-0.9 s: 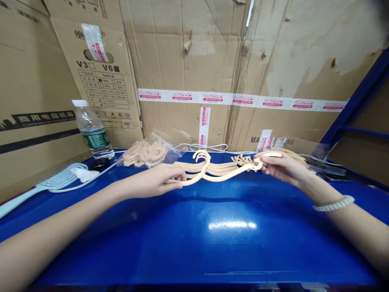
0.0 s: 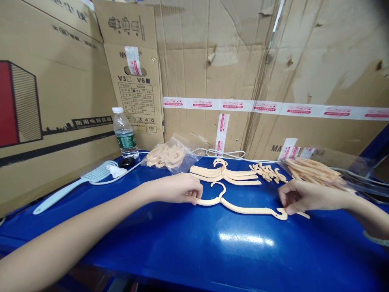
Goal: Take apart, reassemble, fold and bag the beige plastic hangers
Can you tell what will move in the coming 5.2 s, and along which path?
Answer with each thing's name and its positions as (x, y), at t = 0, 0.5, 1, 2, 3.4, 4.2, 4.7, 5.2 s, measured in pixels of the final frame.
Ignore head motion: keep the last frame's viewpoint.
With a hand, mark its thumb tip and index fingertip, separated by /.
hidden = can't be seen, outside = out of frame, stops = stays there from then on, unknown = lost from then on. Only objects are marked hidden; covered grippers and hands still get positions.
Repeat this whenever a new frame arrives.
beige hanger end piece: hidden hidden hidden (285, 164) (279, 170) stops
left hand: (197, 203)/(196, 204) (199, 181)/(203, 180) (198, 180)/(203, 177) (196, 172)/(201, 174) (201, 175)/(208, 172) (202, 176)/(210, 174) (203, 178)/(210, 176) (202, 179)/(211, 178)
right hand: (284, 213)/(291, 212) (281, 192)/(285, 195) (274, 179)/(265, 175) (288, 163)/(285, 161) (267, 181)/(266, 178) (268, 178)/(274, 178) (264, 182)/(273, 180) (265, 181)/(274, 180)

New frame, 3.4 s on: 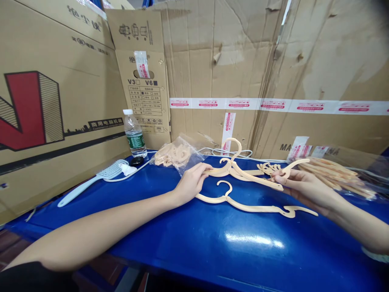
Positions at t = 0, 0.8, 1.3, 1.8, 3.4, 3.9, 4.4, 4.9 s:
beige plastic hanger body: (231, 165) (232, 167) (234, 169) (235, 169) (233, 197) (232, 196) (229, 192) (228, 192)
beige hanger end piece: (288, 169) (287, 169) (286, 170) (288, 170) (304, 184) (300, 205) (304, 226) (306, 234)
right hand: (274, 180)/(274, 177) (276, 176)/(283, 177) (272, 180)/(281, 179) (273, 180)/(283, 179) (300, 184)/(298, 184) (297, 203)/(295, 198) (295, 218)/(306, 216) (293, 226)/(291, 213)

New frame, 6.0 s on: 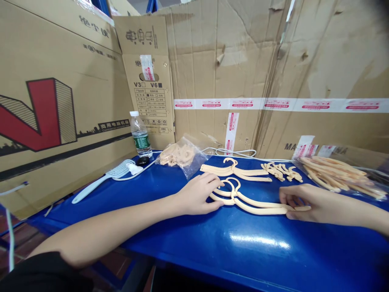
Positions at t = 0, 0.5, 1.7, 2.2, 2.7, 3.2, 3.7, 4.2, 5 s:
beige plastic hanger body: (233, 170) (233, 170) (233, 170) (233, 170) (233, 170) (233, 170) (233, 170) (231, 160) (234, 169)
left hand: (223, 203)/(225, 187) (220, 201)/(218, 190) (213, 196)/(210, 194) (208, 180)/(210, 182) (202, 171)/(211, 171) (205, 175)/(210, 175) (206, 174)/(208, 177) (204, 170)/(206, 171) (206, 175)/(211, 176)
right hand: (285, 214)/(291, 212) (287, 212)/(290, 211) (282, 209)/(292, 208) (282, 189)/(291, 193) (288, 177)/(284, 174) (283, 178)/(280, 179) (292, 165)/(290, 166) (297, 165)/(300, 162) (278, 181)/(281, 179)

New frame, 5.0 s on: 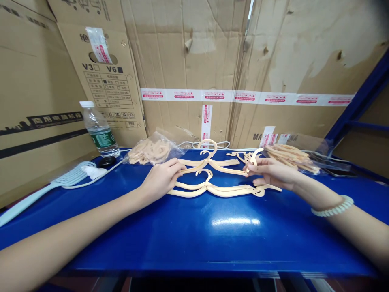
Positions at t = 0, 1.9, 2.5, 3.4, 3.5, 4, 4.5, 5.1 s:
beige plastic hanger body: (207, 161) (202, 161) (200, 168) (207, 184) (207, 184) (208, 184) (210, 183) (210, 179)
beige hanger end piece: (254, 157) (261, 153) (261, 161) (265, 192) (265, 192) (265, 181) stops
left hand: (179, 171)/(184, 171) (178, 176)/(178, 179) (169, 177)/(170, 179) (173, 197)/(170, 201) (172, 195)/(171, 200) (175, 200)/(180, 186) (179, 194)/(181, 186) (178, 188)/(183, 180)
right hand: (245, 169)/(247, 167) (250, 162)/(248, 158) (263, 162)/(253, 160) (269, 193)/(269, 191) (269, 193)/(269, 192) (253, 187)/(249, 182) (242, 197)/(238, 188) (242, 188)/(237, 180)

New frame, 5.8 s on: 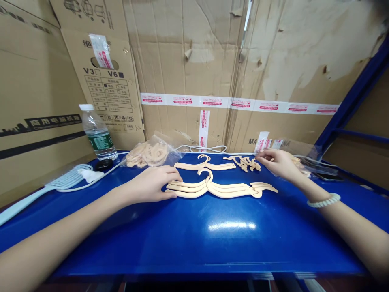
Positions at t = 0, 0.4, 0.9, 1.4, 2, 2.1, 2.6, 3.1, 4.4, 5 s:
beige hanger end piece: hidden hidden hidden hidden hidden hidden (255, 163) (266, 148) (242, 161) (247, 160)
left hand: (176, 193)/(181, 185) (177, 194)/(184, 188) (180, 194)/(185, 189) (183, 190)/(186, 189) (182, 184)/(187, 181) (182, 180)/(188, 178) (188, 171)/(192, 168) (198, 162)/(197, 161) (191, 177)/(194, 176) (192, 178)/(195, 177)

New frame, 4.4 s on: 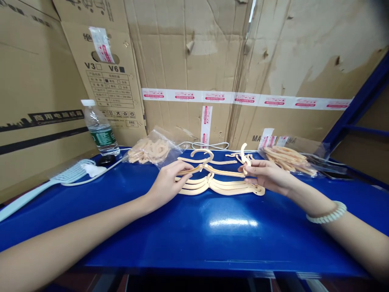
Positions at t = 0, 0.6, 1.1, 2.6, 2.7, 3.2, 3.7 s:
beige plastic hanger body: (205, 165) (207, 168) (205, 161) (210, 179) (210, 179) (210, 178) (214, 175)
beige hanger end piece: (244, 157) (250, 156) (255, 155) (265, 188) (264, 188) hidden hidden
left hand: (192, 173)/(195, 171) (192, 174)/(196, 173) (193, 174)/(197, 172) (183, 196)/(180, 195) (183, 197)/(181, 194) (184, 191)/(182, 190) (187, 186)/(184, 185)
right hand: (244, 168)/(244, 169) (244, 170)/(247, 171) (244, 170)/(250, 170) (269, 194)/(270, 189) (265, 192)/(264, 186) (247, 197)/(242, 184) (248, 193)/(246, 183)

